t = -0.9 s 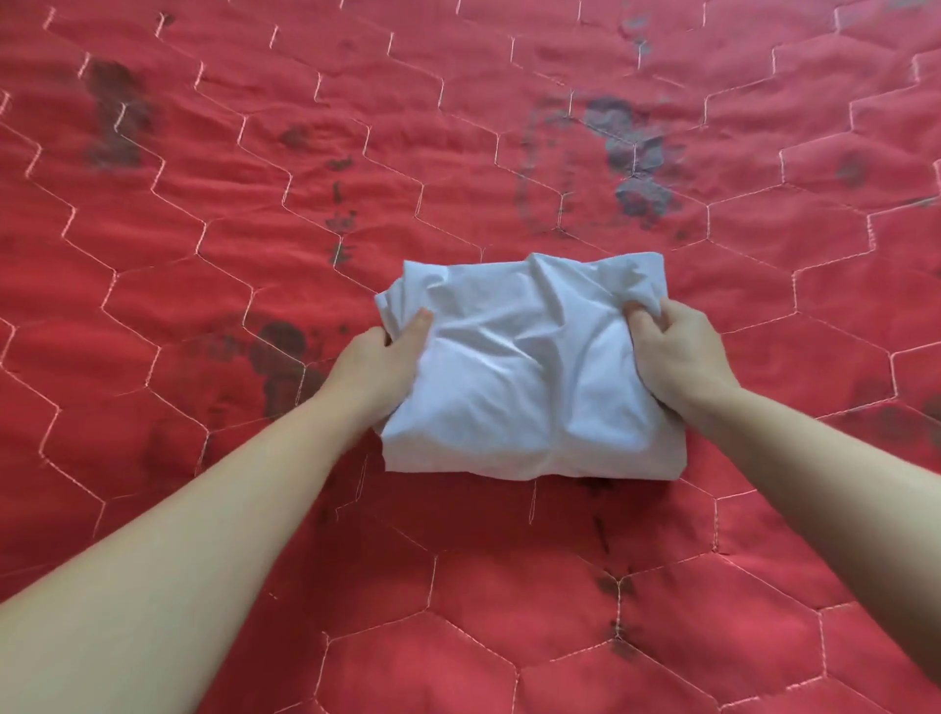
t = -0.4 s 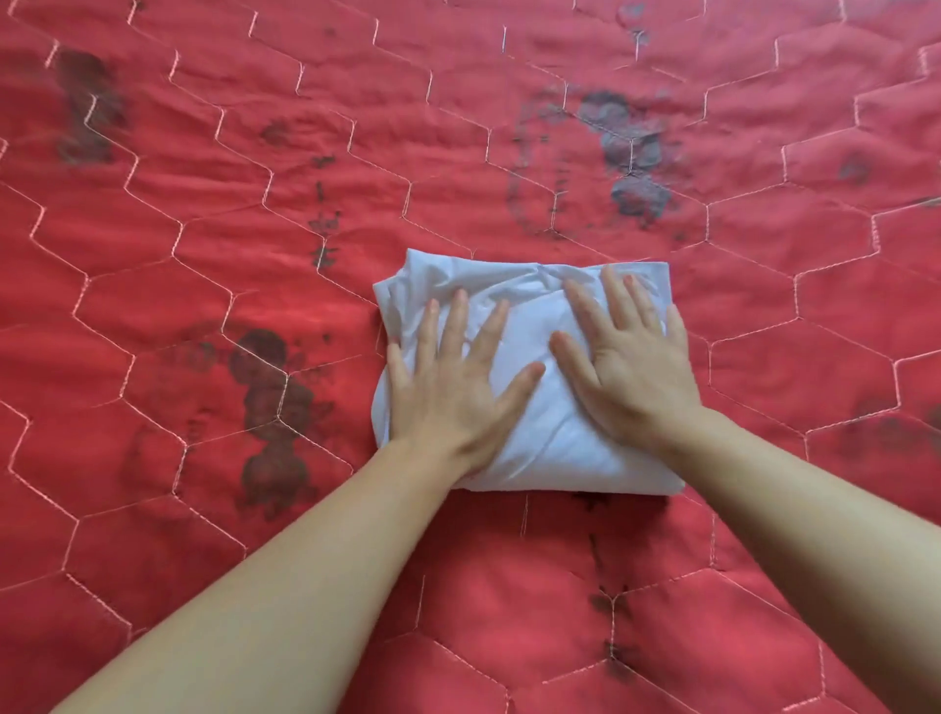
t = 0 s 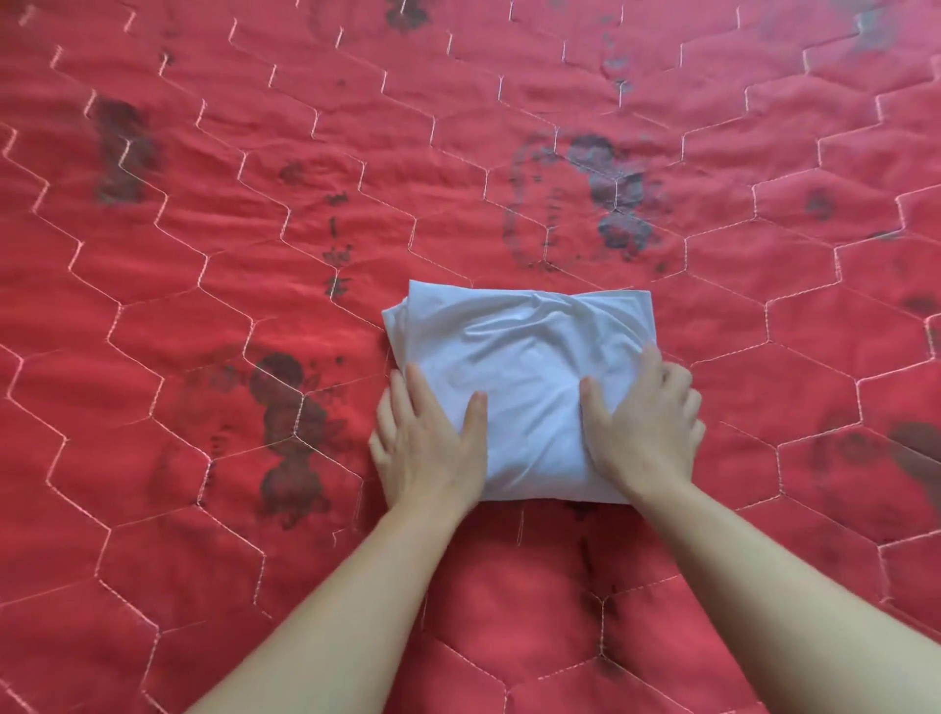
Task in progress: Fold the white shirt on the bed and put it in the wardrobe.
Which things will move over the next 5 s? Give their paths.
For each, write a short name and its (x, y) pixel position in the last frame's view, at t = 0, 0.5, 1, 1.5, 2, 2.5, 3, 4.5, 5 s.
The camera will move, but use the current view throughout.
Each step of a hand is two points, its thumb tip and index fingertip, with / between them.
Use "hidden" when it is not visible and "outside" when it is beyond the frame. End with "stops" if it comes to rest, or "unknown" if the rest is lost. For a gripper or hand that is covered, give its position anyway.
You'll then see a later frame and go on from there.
folded white shirt: (525, 395) (533, 482) outside hidden hidden hidden hidden hidden hidden
left hand: (476, 392)/(406, 359) (458, 409)/(439, 457) (223, 433)/(262, 513) unknown
right hand: (587, 379)/(647, 346) (618, 419)/(612, 461) (743, 427)/(780, 585) unknown

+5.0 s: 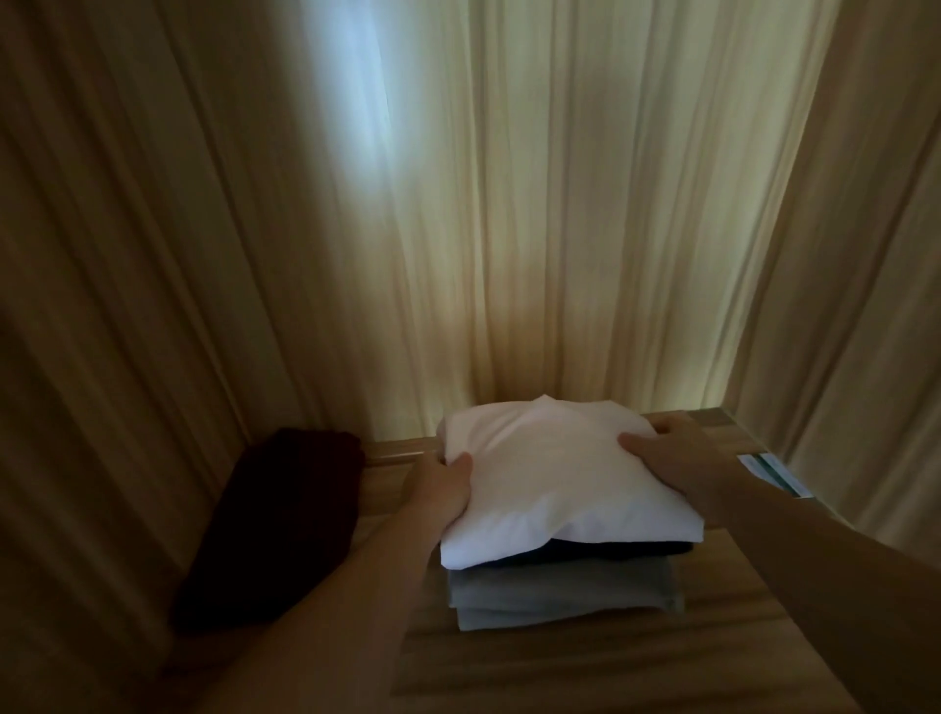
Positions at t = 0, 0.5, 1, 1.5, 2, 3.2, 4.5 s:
folded white shirt: (562, 477) (550, 466) (449, 708) (449, 708) (449, 708) (449, 708) hidden
left hand: (464, 450)/(448, 454) (546, 508)/(528, 449) outside unknown
right hand: (623, 429)/(633, 425) (638, 502)/(660, 445) outside unknown

